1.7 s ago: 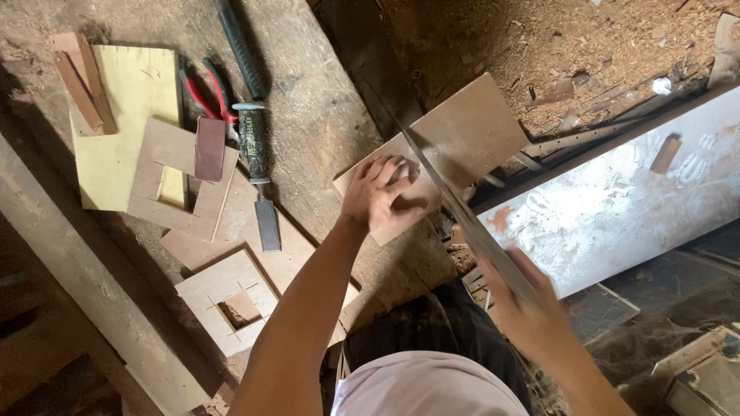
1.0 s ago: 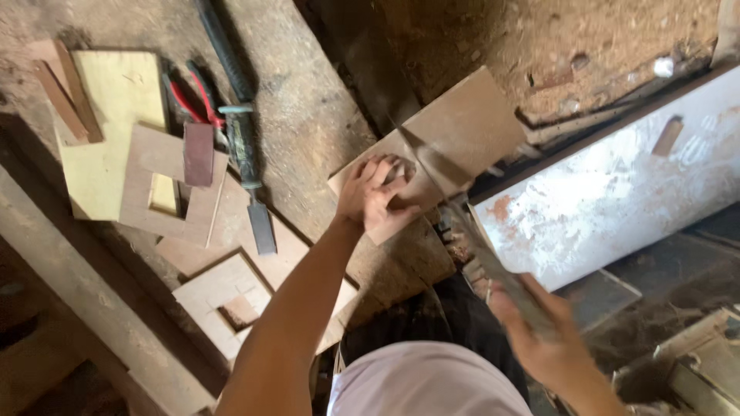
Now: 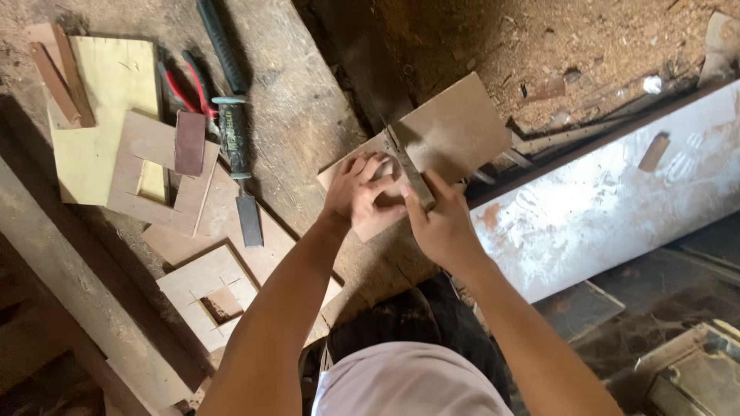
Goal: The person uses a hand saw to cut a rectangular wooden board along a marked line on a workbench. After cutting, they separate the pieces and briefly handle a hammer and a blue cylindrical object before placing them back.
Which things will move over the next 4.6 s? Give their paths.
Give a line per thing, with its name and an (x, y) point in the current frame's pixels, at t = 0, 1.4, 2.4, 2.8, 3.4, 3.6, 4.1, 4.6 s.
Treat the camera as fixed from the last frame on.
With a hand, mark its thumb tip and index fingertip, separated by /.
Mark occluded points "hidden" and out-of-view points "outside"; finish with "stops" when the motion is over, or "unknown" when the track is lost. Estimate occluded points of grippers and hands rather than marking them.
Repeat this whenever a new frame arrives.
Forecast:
hand saw: (390, 133) (407, 158) (412, 156) (452, 221) (448, 212) (455, 212) (419, 180) (443, 211)
right hand: (409, 190)/(409, 195) (432, 228)/(429, 221) (428, 215)/(420, 196) (478, 297)/(474, 281) (471, 285)/(466, 279) (488, 289)/(482, 288) (443, 252)/(450, 254) (466, 275)/(464, 265)

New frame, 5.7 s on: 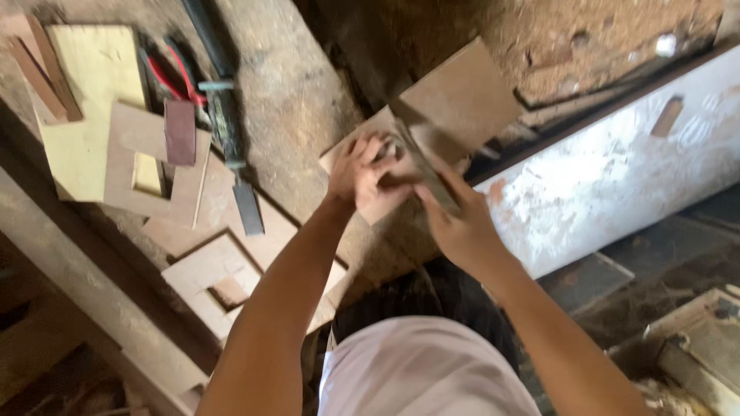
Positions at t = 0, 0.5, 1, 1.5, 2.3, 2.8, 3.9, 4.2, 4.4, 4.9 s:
hand saw: (400, 129) (390, 119) (414, 149) (462, 212) (427, 162) (480, 152) (522, 116) (491, 104) (478, 105) (482, 104)
rectangular plywood board with a cut line: (422, 131) (423, 132) (422, 128) (426, 124) (418, 124) (421, 123) (402, 130) (402, 134) (405, 137) (405, 141)
left hand: (409, 195)/(402, 161) (405, 192)/(404, 160) (411, 196)/(404, 167) (413, 189)/(403, 160) (410, 182)/(403, 144) (415, 188)/(405, 134) (352, 121)/(319, 67) (352, 110)/(324, 68) (362, 99)/(345, 59) (367, 93)/(353, 57)
right hand: (425, 197)/(425, 169) (409, 173)/(411, 174) (442, 223)/(444, 222) (486, 296)/(487, 287) (444, 216)/(448, 221) (499, 246)/(493, 258) (509, 177)/(509, 170) (482, 165)/(485, 160) (473, 168)/(478, 164) (464, 162)/(469, 153)

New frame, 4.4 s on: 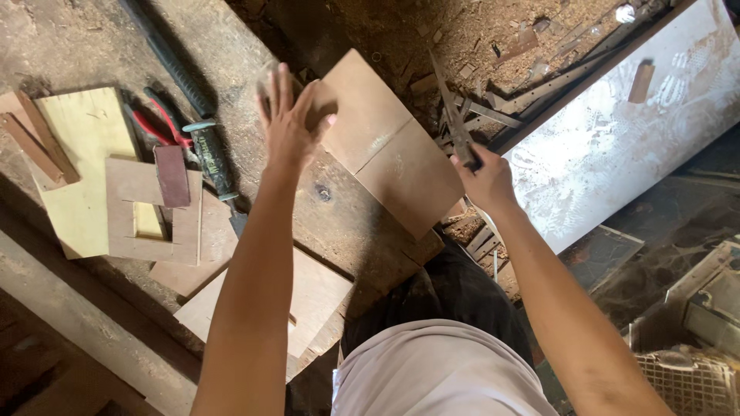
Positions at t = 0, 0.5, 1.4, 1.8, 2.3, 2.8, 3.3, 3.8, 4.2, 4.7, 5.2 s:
hand saw: (449, 102) (452, 101) (442, 158) (446, 165) (468, 144) (522, 107) (401, 156) (428, 193) (411, 176) (418, 184) (463, 217)
rectangular plywood board with a cut line: (385, 144) (387, 148) (382, 170) (391, 154) stops
left hand: (338, 116)/(316, 82) (342, 110)/(323, 79) (349, 139)/(327, 127) (418, 198)/(370, 163) (413, 220)/(381, 150) (385, 220)/(383, 156) (389, 226)/(380, 158) (389, 224)/(382, 158) (394, 213)/(392, 158) (395, 216)/(393, 159) (399, 216)/(399, 158)
right hand: (455, 162)/(460, 157) (446, 158)/(449, 149) (428, 179)/(435, 179) (423, 182)/(426, 180) (463, 172)/(461, 162) (525, 175)/(504, 180) (444, 218)/(438, 215) (462, 256)/(458, 257) (436, 235)/(449, 239) (447, 237)/(449, 235) (502, 286)/(503, 289)

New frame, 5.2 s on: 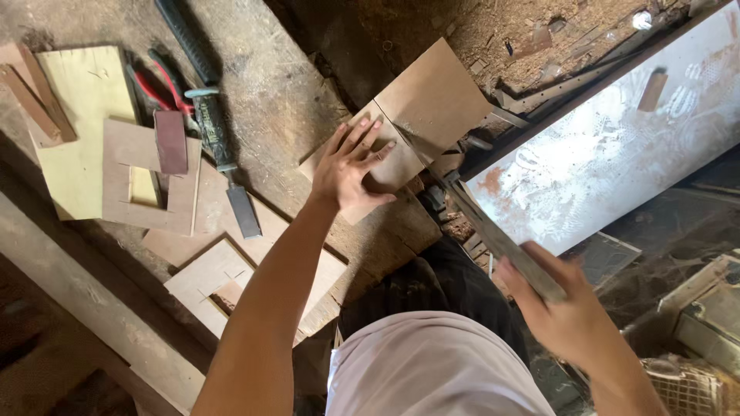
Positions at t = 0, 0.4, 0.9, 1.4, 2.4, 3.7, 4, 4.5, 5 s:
hand saw: (462, 199) (426, 166) (412, 146) (409, 151) (409, 149) (486, 83) (536, 37) outside outside
rectangular plywood board with a cut line: (397, 132) (397, 132) (396, 132) (396, 133) (400, 136) (457, 93) (489, 47) outside outside
left hand: (397, 200)/(402, 140) (395, 204)/(398, 143) (395, 204)/(397, 143) (396, 204)/(398, 144) (392, 211)/(397, 146) (455, 167)/(434, 97) (484, 133)/(463, 56) (476, 42)/outside outside
right hand: (497, 271)/(498, 274) (453, 221)/(454, 219) (440, 201)/(439, 200) (429, 200)/(429, 191) (427, 198)/(427, 197) (528, 140)/(523, 147) (570, 94)/(563, 106) outside outside

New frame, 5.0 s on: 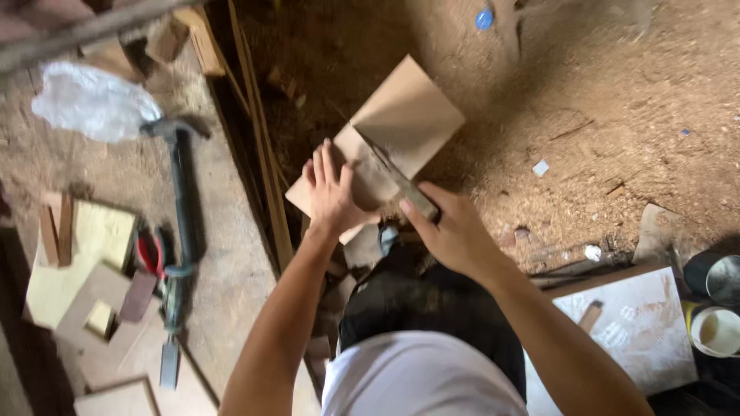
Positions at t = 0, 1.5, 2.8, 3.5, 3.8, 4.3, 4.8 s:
hand saw: (387, 165) (69, 203) outside outside outside outside (31, 325)
rectangular plywood board with a cut line: (377, 148) (86, 199) outside outside outside outside (40, 332)
left hand: (382, 218)/(356, 157) (178, 231)/(83, 233) (18, 295)/outside (34, 285)/outside (13, 283)/outside (54, 294)/outside (106, 311)/(49, 355)
right hand: (404, 203)/(412, 210) (158, 195)/(163, 190) outside (3, 251)/(17, 248) outside (44, 254)/(49, 250) (86, 265)/(81, 267)

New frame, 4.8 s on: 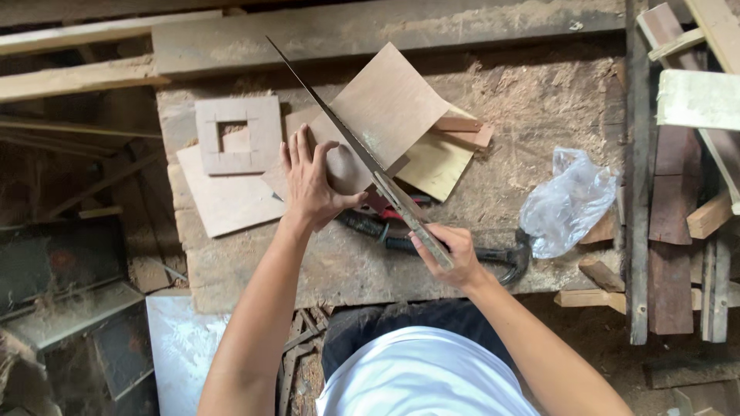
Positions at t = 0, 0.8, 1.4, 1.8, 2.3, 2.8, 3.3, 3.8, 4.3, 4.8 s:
hand saw: (370, 164) (448, 197) (502, 197) (550, 185) (554, 182) (553, 177) (551, 165) (579, 115) (551, 116) (533, 114)
rectangular plywood board with a cut line: (358, 135) (442, 161) (491, 162) (494, 165) (497, 179) (497, 189) (484, 162) (434, 209) (427, 224) (432, 215)
bunch of small reddish-brown wood strips: (462, 127) (462, 127) (462, 127) (463, 125) (460, 153) (459, 171) (431, 159) (387, 187) (378, 200) (386, 164)
black-handled claw hammer: (474, 253) (474, 253) (474, 253) (474, 253) (467, 257) (469, 268) stops
left hand: (362, 197)/(334, 143) (428, 222)/(415, 164) (467, 222)/(469, 148) (458, 125)/(451, 95) (469, 185)/(442, 147) (469, 203)/(441, 182) (449, 187)/(434, 165) (396, 222)/(386, 187) (384, 235)/(385, 198) (387, 205)/(379, 162)
right hand: (414, 242)/(414, 234) (477, 273)/(479, 267) (510, 278)/(510, 274) (544, 268)/(547, 266) (548, 260)/(551, 256) (548, 253)/(548, 249) (548, 256)/(556, 249) (530, 188)/(549, 177) (509, 198)/(522, 207) (538, 194)/(538, 206)

